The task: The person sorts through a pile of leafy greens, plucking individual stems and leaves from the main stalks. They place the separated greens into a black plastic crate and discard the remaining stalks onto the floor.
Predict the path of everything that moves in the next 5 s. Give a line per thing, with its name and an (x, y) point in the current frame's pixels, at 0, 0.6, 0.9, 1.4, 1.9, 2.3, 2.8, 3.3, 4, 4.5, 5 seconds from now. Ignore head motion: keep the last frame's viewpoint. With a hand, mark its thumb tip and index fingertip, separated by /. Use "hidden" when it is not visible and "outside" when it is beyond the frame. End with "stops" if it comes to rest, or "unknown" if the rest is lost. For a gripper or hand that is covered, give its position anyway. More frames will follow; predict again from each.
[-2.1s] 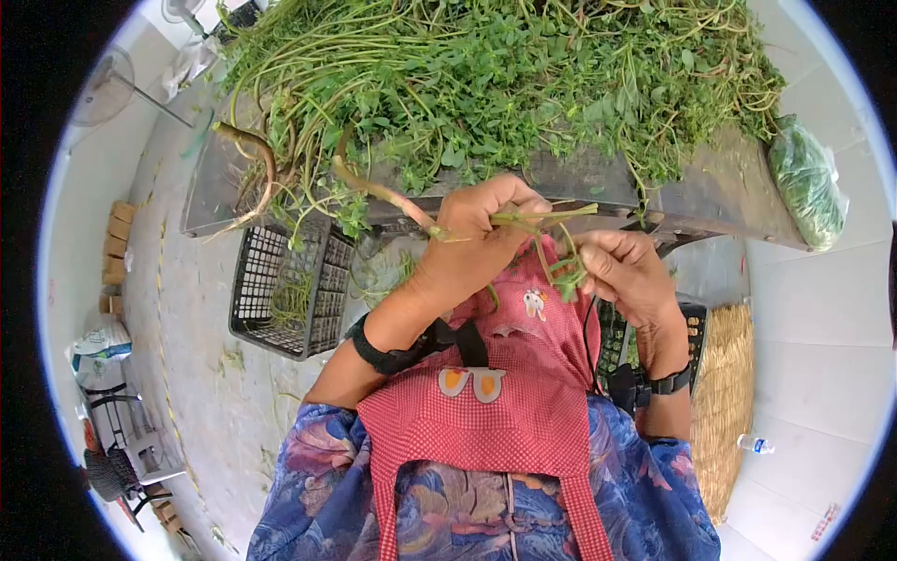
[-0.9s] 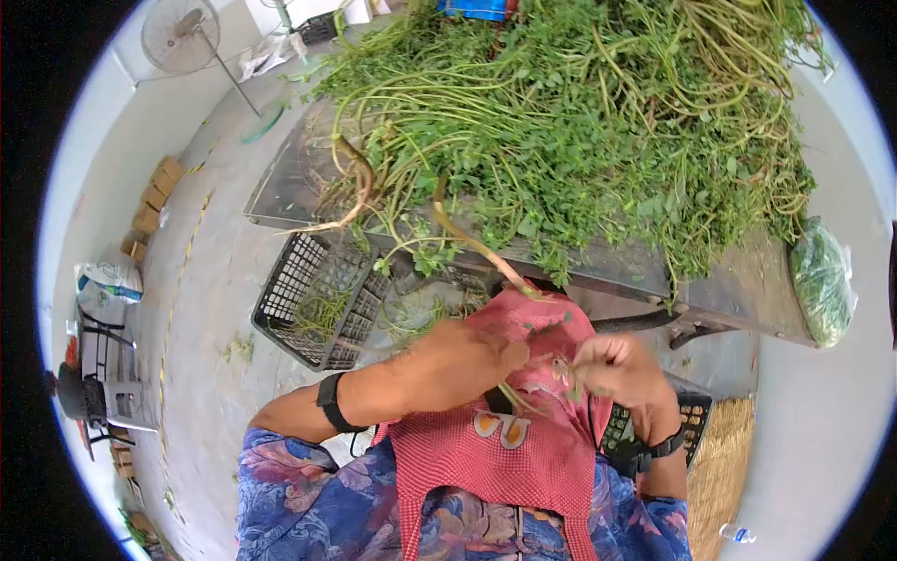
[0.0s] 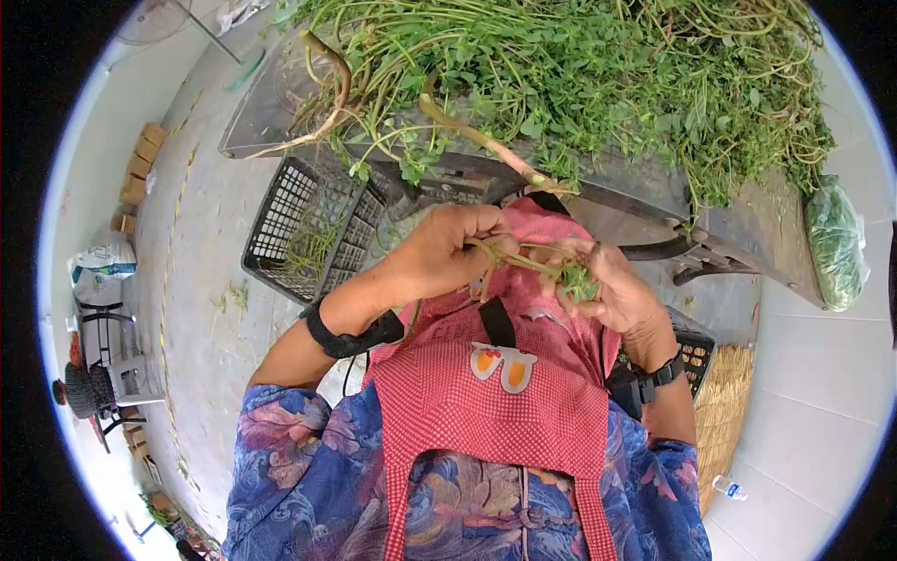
thin green branched stem: (512, 258) (363, 243) (367, 242) hidden hidden hidden hidden hidden hidden hidden hidden
long forked leafy green stem: hidden hidden hidden hidden hidden hidden hidden hidden outside (450, 30) (461, 40)
thick pinkish-green stalk: (484, 140) (484, 140) (484, 140) (484, 140) (479, 141) (467, 120) (603, 102) (607, 66) (584, 154) stops
brown rooted stalk with long green stems: (343, 87) (343, 87) (343, 87) (343, 87) (343, 87) (341, 48) (337, 36) (350, 100) (405, 49) (426, 84) (433, 105)
handful of plucked leafy sprigs: (577, 282) (662, 308) (671, 308) hidden hidden hidden hidden hidden hidden hidden hidden
left hand: (502, 250)/(503, 251) (343, 236)/(347, 224) (355, 242)/(351, 222) (538, 473)/(619, 426) (299, 102)/(292, 46) (405, 108)/(361, 41) (374, 82)/(369, 35) (473, 124)/(473, 52) (353, 9)/outside (387, 65)/(374, 36) (405, 85)/(410, 73)
right hand: (600, 249)/(543, 255) (661, 268)/(655, 299) (657, 275)/(647, 285) (593, 231)/(583, 236) (556, 156)/(549, 200) (494, 160)/(500, 193) (671, 145)/(663, 184) (677, 88)/(684, 139) (643, 15)/(627, 48) outside/(454, 15) outside/(483, 13)

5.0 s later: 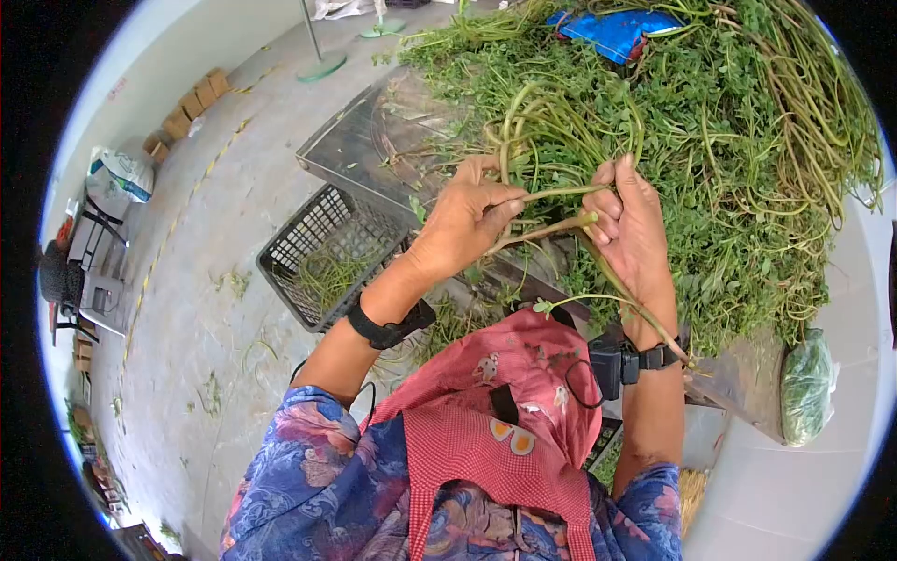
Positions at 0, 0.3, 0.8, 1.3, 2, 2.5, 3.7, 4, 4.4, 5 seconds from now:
long forked leafy green stem: (575, 191) (579, 176) (647, 259) (703, 294) (705, 408) (681, 390) (655, 341) (659, 350) (674, 359) (671, 359)
brown rooted stalk with long green stems: (533, 234) (488, 232) (508, 207) stops
left hand: (514, 204)/(520, 194) (496, 176)/(496, 184) (584, 256)/(603, 219) (633, 328)/(650, 311) (610, 422)/(633, 402) (638, 405)/(642, 393) (625, 353)/(622, 363) (621, 365)/(619, 362) (629, 375)/(629, 363) (624, 375)/(629, 365)
right hand: (627, 155)/(602, 178) (519, 231)/(516, 248) (705, 229)/(671, 257) (660, 314)/(657, 295) (733, 409)/(714, 385) (685, 392)/(677, 386) (637, 380)/(637, 382) (717, 380)/(715, 377) (644, 368)/(650, 352) (642, 366)/(640, 357)

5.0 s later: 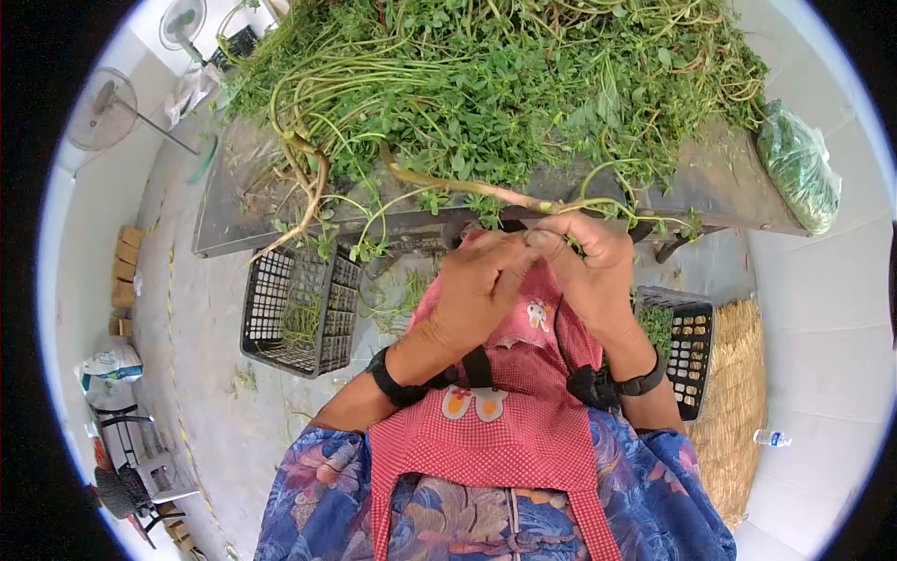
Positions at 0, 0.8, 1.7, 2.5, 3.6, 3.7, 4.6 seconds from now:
long forked leafy green stem: (577, 205) (560, 211) (533, 238) (530, 243) (537, 282) (536, 286) (543, 254)
handful of plucked leafy sprigs: hidden (612, 242) hidden hidden (588, 262) (595, 242) (607, 265)
left hand: (532, 254)/(535, 239) (523, 258)/(530, 250) (505, 261)/(507, 272) (499, 270)/(504, 287) (487, 276)/(494, 280) (500, 282)/(507, 286) (470, 257)/(485, 283)
right hand: (540, 233)/(538, 224) (583, 230)/(595, 211) (537, 276)/(535, 263) (537, 251)/(542, 245) (565, 268)/(568, 261) (572, 235)/(578, 232) (565, 268)/(571, 225)

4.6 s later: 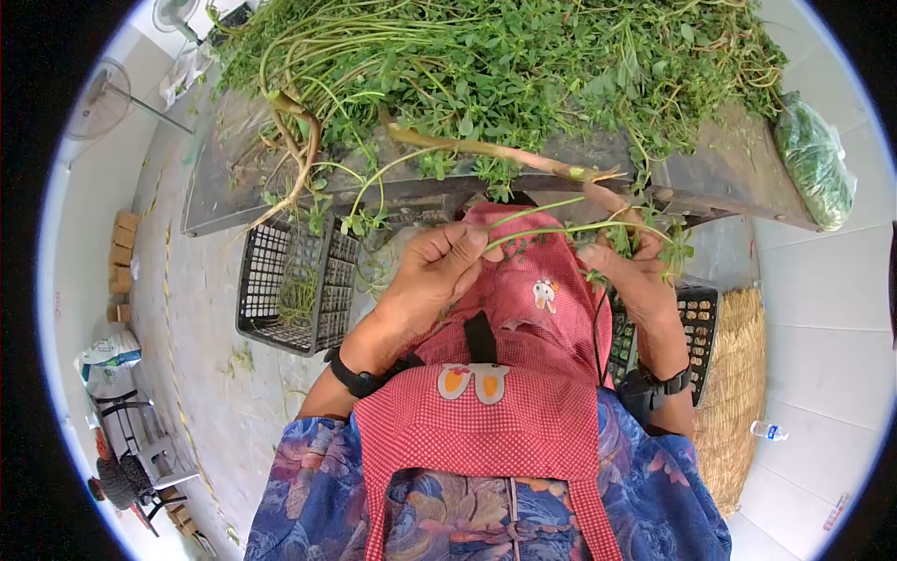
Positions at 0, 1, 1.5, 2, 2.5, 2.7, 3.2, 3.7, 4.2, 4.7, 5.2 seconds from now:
long forked leafy green stem: (561, 230) (562, 222) (543, 233) (524, 235) (552, 265) (547, 267) (545, 256) (537, 257) (534, 238) (545, 238) (542, 254)
handful of plucked leafy sprigs: (631, 245) (701, 215) (599, 239) (661, 197) (573, 252) (579, 230) (596, 247) (583, 264) (593, 248) (588, 250) (589, 243)
left hand: (479, 231)/(494, 260) (514, 234)/(505, 249) (525, 239)/(524, 245) (509, 239)/(516, 244) (522, 244)/(523, 253) (520, 248)/(519, 256) (500, 231)/(502, 246) (504, 240)/(502, 236) (486, 220)/(489, 233) (498, 216)/(506, 233) (510, 236)/(504, 238)
right hand: (585, 247)/(591, 200) (683, 212)/(676, 203) (582, 242)/(580, 223) (645, 191)/(650, 195) (557, 244)/(534, 236) (545, 238)/(540, 233) (572, 256)/(553, 254) (553, 269)/(546, 275) (595, 228)/(589, 227) (583, 234)/(564, 242) (560, 234)/(553, 249)

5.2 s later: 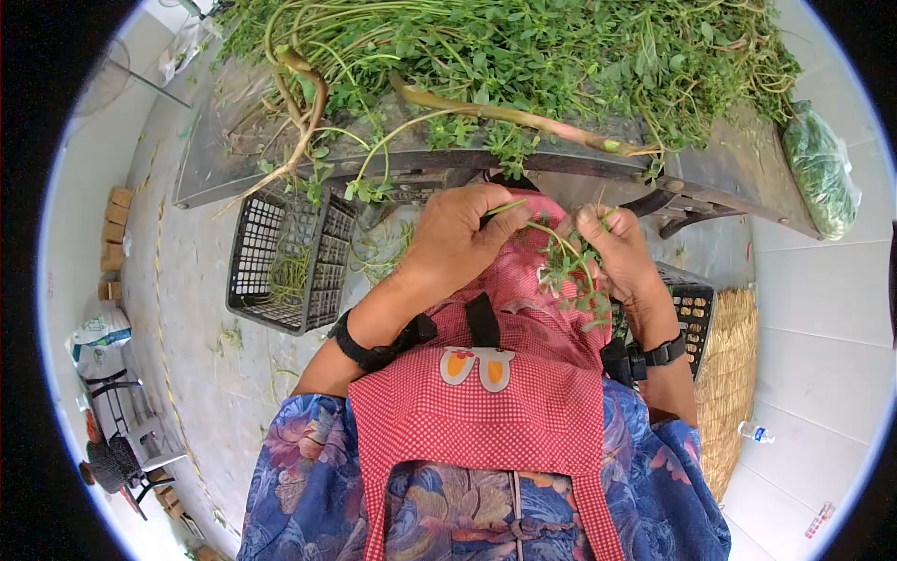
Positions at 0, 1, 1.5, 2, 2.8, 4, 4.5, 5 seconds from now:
long forked leafy green stem: (554, 236) (554, 220) (547, 219) (484, 193) (434, 233) hidden hidden hidden
brown rooted stalk with long green stems: (320, 101) (320, 101) (320, 101) (320, 101) (320, 101) (324, 122) (271, 150) (305, 147)
handful of plucked leafy sprigs: (603, 227) (597, 233) (618, 245) (573, 272) (702, 259) hidden hidden hidden
left hand: (522, 215)/(515, 216) (512, 198)/(497, 211) (490, 186)/(472, 200) (502, 193)/(484, 200) (418, 243)/(412, 241) (269, 45)/(272, 56) (248, 29)/(254, 34) (259, 44)/(256, 41)
right hand: (574, 216)/(565, 231) (580, 236)/(565, 214) (606, 228)/(602, 229) (573, 247)/(559, 252) (720, 249)/(710, 247) outside outside/(256, 14) outside/(241, 3)

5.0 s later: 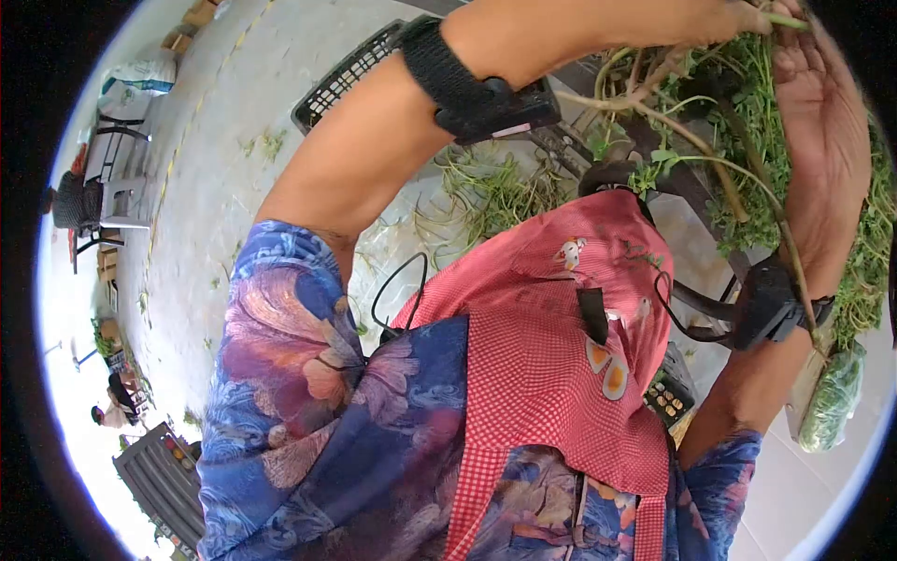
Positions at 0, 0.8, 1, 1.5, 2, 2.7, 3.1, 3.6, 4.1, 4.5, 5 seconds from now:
brown rooted stalk with long green stems: (652, 81) (668, 120) (670, 122) (614, 22) (606, 40) (595, 18) (597, 8) (592, 8) (592, 8) (592, 8) hidden
left hand: (765, 18)/(749, 1) (739, 35)/(730, 29) (738, 28)/(736, 28) outside (627, 95)/(599, 8) (604, 25)/outside (605, 26)/outside (452, 138)/(440, 117) (172, 228)/(167, 135) (232, 179)/(199, 113) (306, 170)/(293, 155)

